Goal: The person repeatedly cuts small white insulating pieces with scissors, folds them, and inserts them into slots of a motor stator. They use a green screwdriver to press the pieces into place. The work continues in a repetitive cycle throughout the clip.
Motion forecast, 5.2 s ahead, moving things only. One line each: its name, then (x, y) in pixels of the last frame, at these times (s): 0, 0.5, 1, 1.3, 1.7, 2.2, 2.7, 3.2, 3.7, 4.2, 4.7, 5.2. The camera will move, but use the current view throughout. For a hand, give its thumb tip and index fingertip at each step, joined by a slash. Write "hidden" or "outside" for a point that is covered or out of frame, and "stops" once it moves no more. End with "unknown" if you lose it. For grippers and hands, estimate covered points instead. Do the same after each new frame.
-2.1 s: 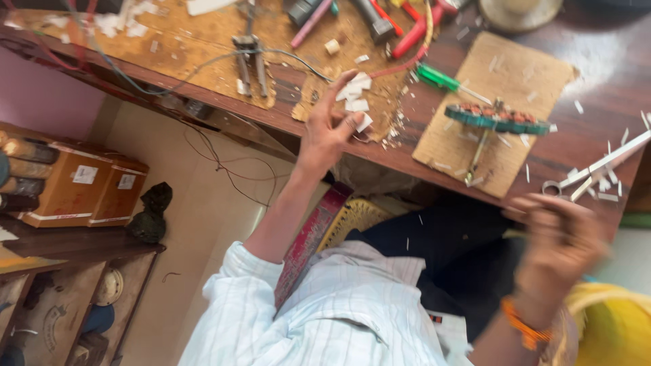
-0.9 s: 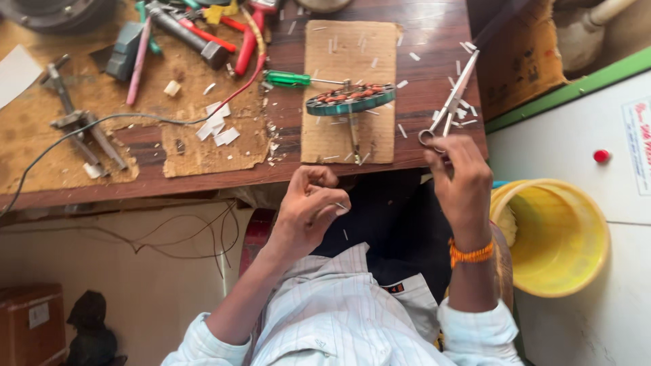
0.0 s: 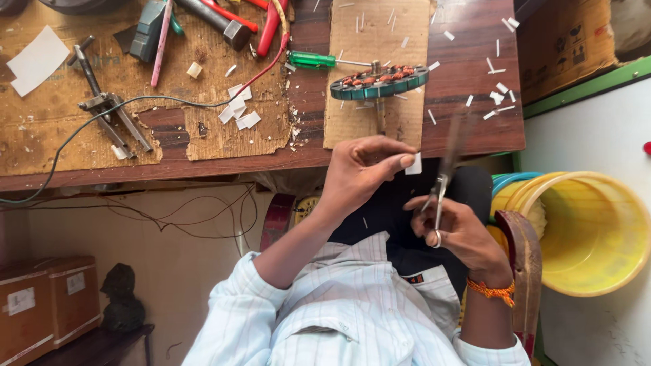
metal scissors: (444, 178) (413, 199) (421, 202) (493, 172) (480, 176) (483, 163) (400, 197) (393, 191) (392, 193) (417, 180) (383, 197) (389, 199)
small white insulating piece: (413, 164) (402, 164) (395, 152) (391, 173) (408, 192) (403, 173) (389, 161) (383, 159) (376, 152) (383, 149) (379, 158) (378, 163)
left hand: (408, 159)/(412, 152) (401, 157)/(400, 152) (389, 147)/(393, 143) (395, 177)/(401, 144) (405, 197)/(403, 185) (401, 184)/(408, 165) (385, 155)/(387, 147) (378, 153)/(378, 146) (371, 146)/(372, 141) (373, 151)/(372, 126) (369, 157)/(370, 150) (371, 162)/(373, 153)
right hand: (421, 239)/(411, 208) (410, 266)/(392, 232) (414, 251)/(401, 232) (428, 219)/(426, 173) (411, 198)/(417, 185) (408, 179)/(419, 169) (394, 266)/(372, 219) (391, 262)/(373, 220) (393, 254)/(384, 234) (394, 248)/(377, 200) (376, 262)/(367, 224) (387, 269)/(372, 229)

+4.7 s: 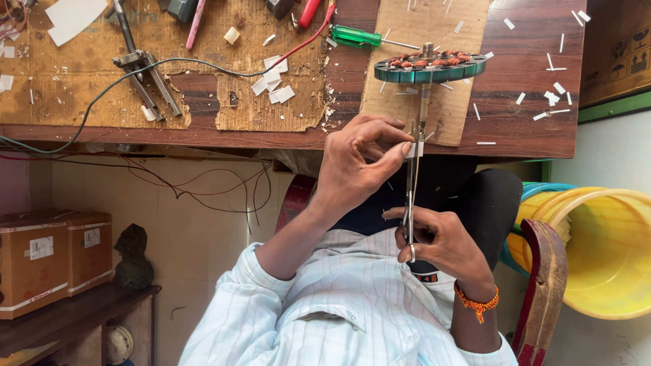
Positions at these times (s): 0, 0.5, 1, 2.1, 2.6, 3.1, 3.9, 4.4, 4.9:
metal scissors: (412, 191) (418, 194) (417, 193) (517, 93) stops
small white insulating piece: (415, 149) (413, 155) (411, 152) (416, 164) (427, 169) (418, 168) (449, 171) (451, 166) (433, 176)
left hand: (405, 147)/(406, 139) (406, 153)/(409, 143) (405, 149)/(408, 141) (408, 167)/(405, 163) (422, 170)/(426, 163) (413, 171)/(415, 164) (437, 184)/(444, 166) (441, 169)/(451, 158) (429, 179)/(432, 171)
right hand: (394, 256)/(388, 217) (404, 265)/(392, 222) (404, 263)/(396, 229) (419, 171)/(422, 152) (433, 169)/(438, 163) (420, 166)/(427, 162) (456, 174)/(453, 171) (455, 160)/(462, 160) (431, 171)/(448, 176)

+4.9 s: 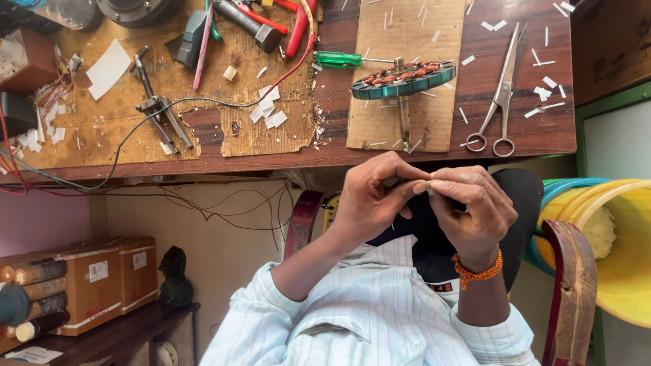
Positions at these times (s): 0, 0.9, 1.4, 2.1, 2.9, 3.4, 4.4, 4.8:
small white insulating piece: (427, 183) (431, 184) (425, 194) (557, 139) hidden hidden (434, 80) (431, 86)
left hand: (423, 187)/(425, 178) (419, 204)/(431, 176) (414, 200)/(414, 193) (392, 152)/(394, 132) (399, 98)/(394, 67) (403, 102)/(403, 66) (418, 92)/(428, 62) (426, 89)/(430, 63)
right hand: (425, 178)/(440, 182) (439, 182)/(436, 180) (433, 192)/(430, 190) (550, 158)/(555, 155) (431, 96)/(437, 100) (432, 94)/(437, 98) (439, 81)/(448, 79) (444, 85)/(444, 78)

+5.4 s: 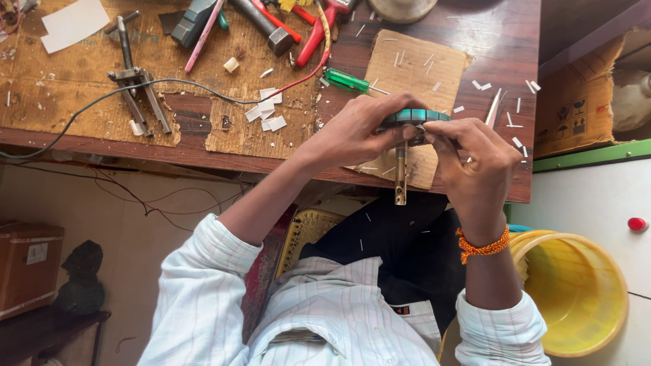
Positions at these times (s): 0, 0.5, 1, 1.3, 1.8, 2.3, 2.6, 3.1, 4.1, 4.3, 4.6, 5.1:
motor stator with shaft: (414, 121) (422, 126) (426, 124) (424, 116) (415, 138) (405, 155) (406, 160) (407, 168) (409, 166) (415, 165) (411, 167) (417, 165)
green screwdriver: (356, 83) (356, 83) (356, 83) (356, 83) (356, 83) (356, 83) (356, 83) (356, 83) (356, 83) (352, 81) (434, 65) (516, 213)
left hand: (415, 135)/(424, 112) (419, 141)/(433, 116) (425, 141)/(432, 119) (426, 135)/(426, 121) (407, 153)/(433, 120) (405, 169)/(401, 135) (407, 169)/(396, 144) (408, 186)/(395, 153) (405, 202)/(405, 177) (406, 204)/(410, 177) (403, 205)/(405, 176) (404, 198)/(413, 169)
right hand: (429, 132)/(432, 124) (434, 142)/(439, 134) (443, 143)/(437, 134) (435, 132)/(427, 122) (421, 144)/(451, 119) (406, 165)/(422, 131) (405, 168)/(418, 142) (410, 180)/(429, 149) (409, 100)/(409, 89) (353, 99)/(352, 73) (429, 85)/(436, 77) (489, 212)/(577, 206)

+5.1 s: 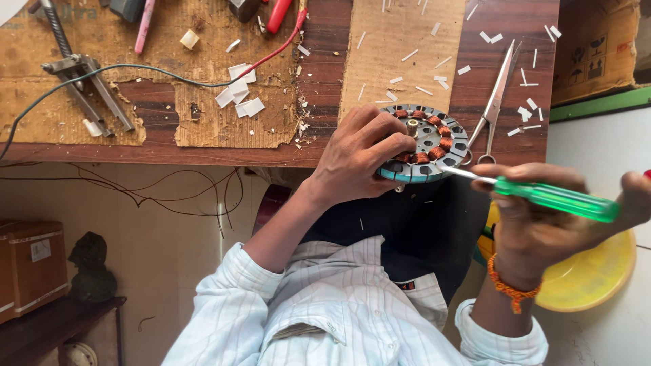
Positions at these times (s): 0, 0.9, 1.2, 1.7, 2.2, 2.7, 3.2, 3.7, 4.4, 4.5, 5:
motor stator with shaft: (418, 142) (418, 141) (417, 140) (412, 119) (396, 92) (414, 93) (405, 92) (394, 94) (404, 90) stops
green screwdriver: (534, 194) (486, 194) (451, 221) (581, 178) (510, 85) (513, 80) (541, 89) (522, 91) (497, 89) (501, 101) (548, 50)
left hand: (405, 175)/(413, 145) (416, 175)/(436, 146) (418, 172)/(431, 137) (404, 124)/(412, 99) (400, 108)/(400, 70) (422, 103)/(427, 66) (408, 105)/(404, 71) (393, 108)/(392, 74) (391, 108)/(411, 63) (390, 106)/(406, 65) (408, 100)/(418, 55)
right hand: (501, 190)/(606, 180) (454, 181)/(482, 169) (422, 191)/(437, 193) (546, 160)/(566, 137) (482, 78)/(498, 66) (478, 89)/(497, 66) (521, 90)/(535, 64) (508, 90)/(520, 69) (463, 84)/(479, 79) (459, 88)/(478, 82) (521, 54)/(533, 43)

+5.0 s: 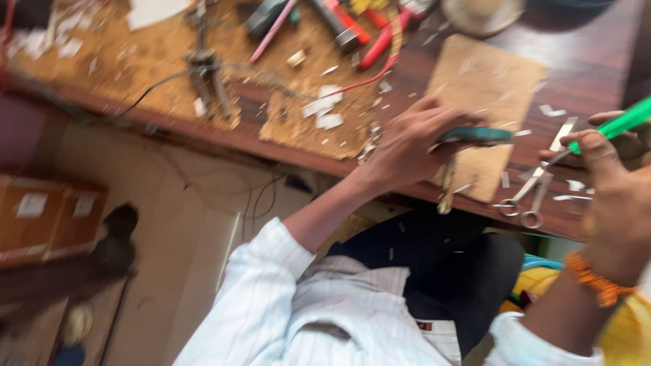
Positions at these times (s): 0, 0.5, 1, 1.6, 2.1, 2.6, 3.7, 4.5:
metal scissors: (541, 173) (541, 173) (541, 173) (541, 173) (526, 234) (447, 245) (442, 241) (546, 251)
motor stator with shaft: (472, 136) (477, 119) stops
green screwdriver: (606, 132) (492, 86) (492, 86) (492, 86) (492, 86) (492, 86) hidden hidden
small white insulating piece: hidden (330, 120) (326, 118) (376, 152) (428, 187) (456, 210) (447, 203) (453, 239)
left hand: (467, 149)/(487, 113) (464, 148)/(479, 83) (333, 123)/(329, 113) (337, 127)/(343, 121) (417, 181)/(422, 173) (453, 202)/(456, 197) (453, 192)/(449, 191) (453, 242)/(470, 218)
right hand: (580, 132)/(592, 125) (560, 156)/(558, 142) (553, 188)/(547, 182) (499, 205)/(520, 203) (507, 269)/(530, 239) (416, 306)/(405, 258) (416, 297)/(411, 267) (456, 243)/(470, 229)

